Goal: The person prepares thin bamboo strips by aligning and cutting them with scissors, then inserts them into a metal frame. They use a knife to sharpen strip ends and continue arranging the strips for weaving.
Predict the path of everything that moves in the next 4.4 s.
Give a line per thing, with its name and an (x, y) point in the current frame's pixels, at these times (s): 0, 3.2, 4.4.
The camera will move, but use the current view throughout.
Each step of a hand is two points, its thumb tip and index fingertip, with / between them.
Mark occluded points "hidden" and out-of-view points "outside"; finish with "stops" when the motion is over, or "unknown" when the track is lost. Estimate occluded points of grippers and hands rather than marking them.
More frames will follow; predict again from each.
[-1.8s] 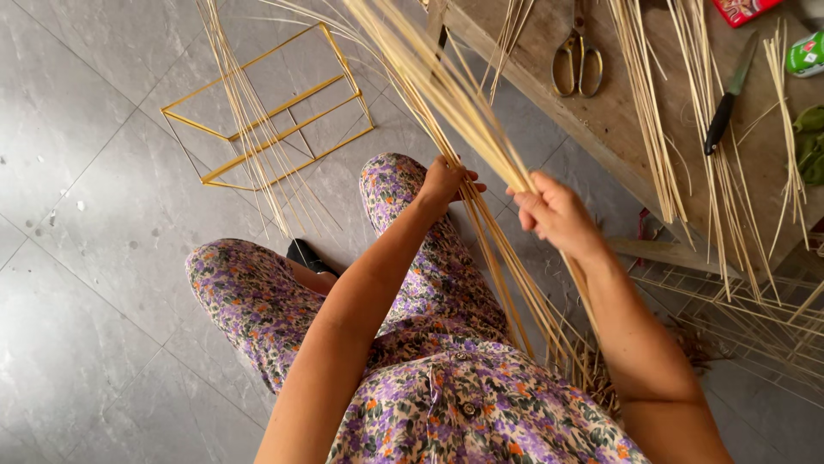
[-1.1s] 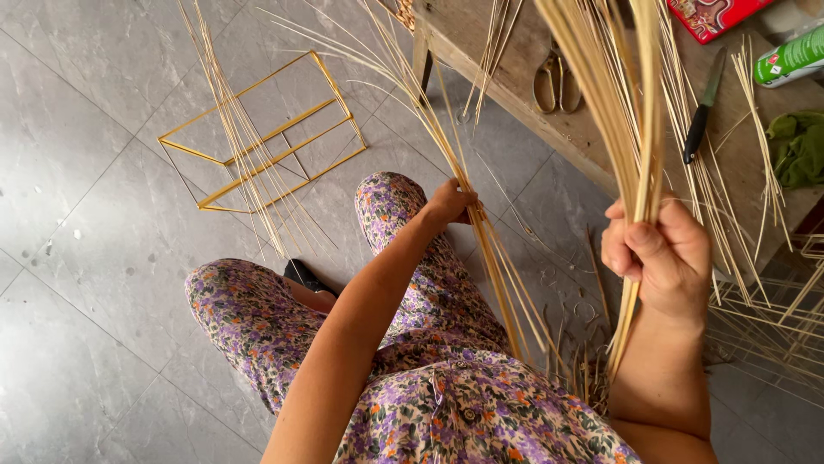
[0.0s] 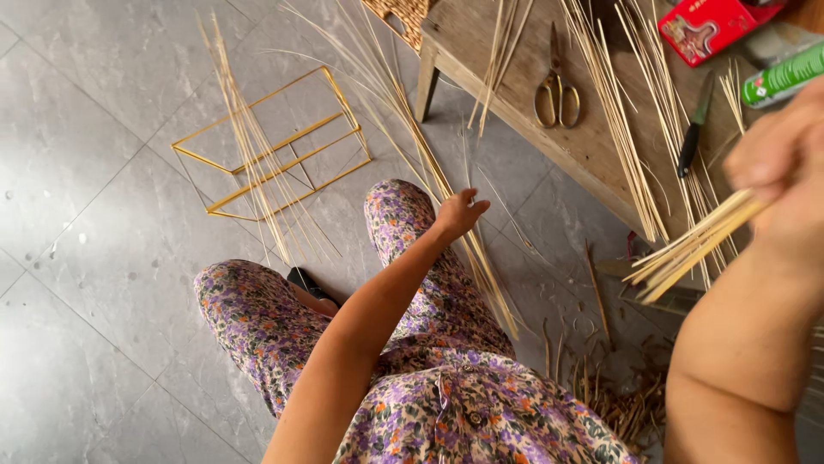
long bundle of tan bamboo strips: (721, 224) (380, 1) (278, 126)
left hand: (500, 193)/(480, 179) outside (319, 222)/(343, 226)
right hand: (751, 121)/(750, 100) (384, 68)/(391, 98) (273, 166)/(244, 165)

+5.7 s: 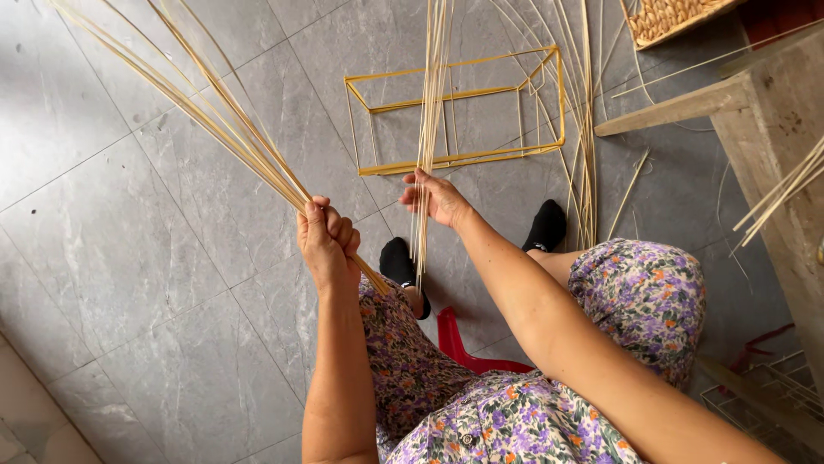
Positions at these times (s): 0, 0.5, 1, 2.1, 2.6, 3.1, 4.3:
long bundle of tan bamboo strips: (232, 135) (258, 137) (267, 119) (292, 86) (290, 72) (292, 83) (294, 95)
small bunch of pale bamboo strips: (431, 110) (475, 127) (586, 185) (769, 218) (822, 221) outside outside
left hand: (307, 204)/(324, 204) (313, 190)/(331, 192) (323, 173)/(340, 176) (332, 143)/(347, 150) (333, 144)/(349, 151) (328, 148)/(346, 156) (323, 154)/(341, 161)
right hand: (414, 163)/(401, 176) (475, 166)/(465, 175) (566, 230)/(548, 230) (701, 298)/(684, 275) (808, 334)/(782, 324) outside outside

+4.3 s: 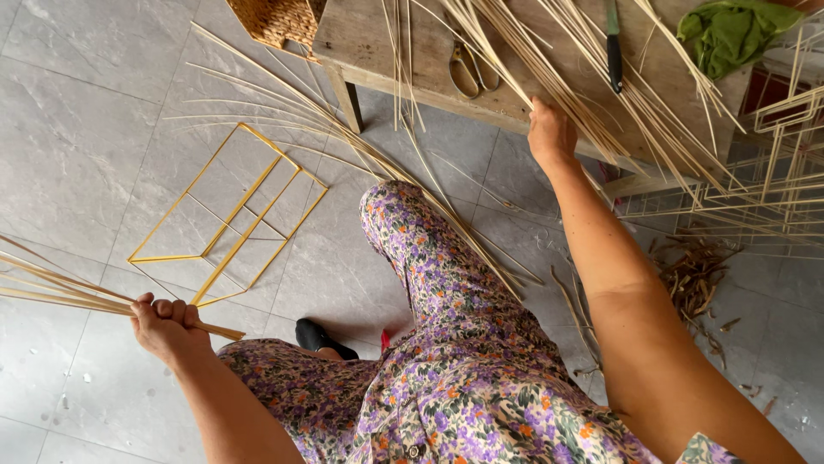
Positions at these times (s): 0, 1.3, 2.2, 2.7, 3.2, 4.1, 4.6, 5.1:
long bundle of tan bamboo strips: (64, 289) (63, 291) (150, 212) (184, 200) (203, 211) (222, 151) (197, 152) (194, 149)
small bunch of pale bamboo strips: (509, 75) (514, 79) (486, 52) (486, 52) (486, 52) (486, 52) (486, 52) hidden
left hand: (129, 306)/(147, 299) (128, 304)/(146, 298) (231, 246)/(244, 238) (251, 240)/(268, 233) (234, 238)/(253, 223) (289, 228)/(303, 231) (242, 239)/(251, 247) (144, 195)/(147, 195)
right hand: (531, 107)/(531, 90) (520, 104)/(533, 88) (240, 220)/(237, 214) (229, 232)/(232, 240) (209, 225)/(218, 233) (252, 197)/(249, 188) (233, 227)/(199, 233) (215, 197)/(200, 204)

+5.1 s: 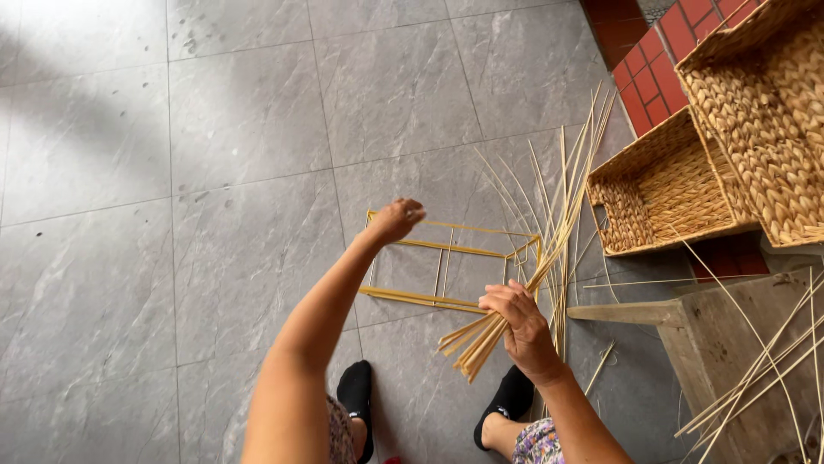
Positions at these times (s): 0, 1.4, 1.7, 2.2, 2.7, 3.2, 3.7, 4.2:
long bundle of tan bamboo strips: (538, 273) outside outside outside outside outside outside outside
gold rectangular metal frame: (448, 262) (321, 324) (254, 414) (303, 447) (288, 450) (287, 441) (286, 435) (212, 427)
left hand: (432, 207)/(427, 201) outside outside outside outside outside outside outside
right hand: (498, 308)/(485, 301) outside outside outside outside outside outside outside

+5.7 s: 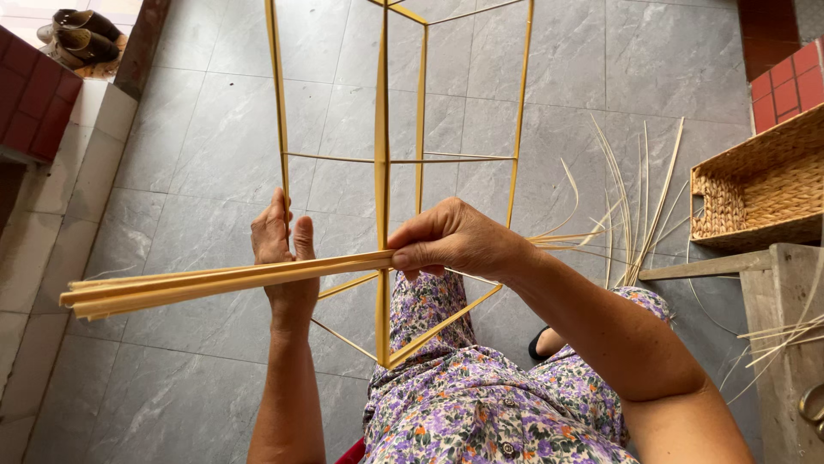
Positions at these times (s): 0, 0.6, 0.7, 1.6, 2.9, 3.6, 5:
long bundle of tan bamboo strips: (367, 262) (393, 264) (404, 259) (393, 276) (457, 280) (447, 241) (420, 216)
gold rectangular metal frame: (399, 161) (444, 184) (438, 191) (419, 231) (395, 250) (398, 220) (458, 180)
left hand: (307, 217)/(280, 190) (333, 234)/(317, 196) (344, 241)/(331, 199) (361, 257)/(365, 249) (308, 282)/(320, 278) (246, 299)/(306, 257) (421, 182)/(443, 178)
right hand: (398, 262)/(385, 260) (435, 268)/(422, 269) (432, 263)/(421, 266) (366, 276)/(364, 287) (488, 279)/(485, 281) (473, 245)/(469, 251) (436, 238)/(435, 210)

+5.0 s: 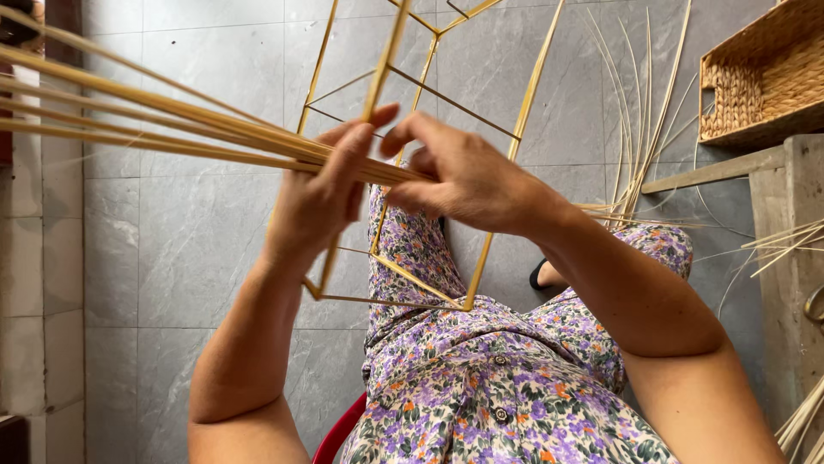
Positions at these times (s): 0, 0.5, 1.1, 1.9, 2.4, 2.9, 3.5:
long bundle of tan bamboo strips: (373, 170) (373, 178) (377, 172) (698, 31) (782, 108) (687, 111) (554, 158)
gold rectangular metal frame: (412, 116) (355, 123) (349, 106) (450, 53) (505, 89) (514, 158) (545, 156)
left hand: (364, 127)/(394, 117) (265, 123)/(305, 118) (238, 115)/(286, 107) (413, 24)/(425, 0) (485, 64)/(493, 61) (486, 170)/(490, 171) (521, 192)/(533, 187)
right hand: (397, 194)/(392, 158) (471, 189)/(472, 182) (472, 181)/(475, 176) (728, 70)/(745, 79) (800, 147)/(817, 155) (721, 167)/(734, 169) (589, 203)/(597, 205)

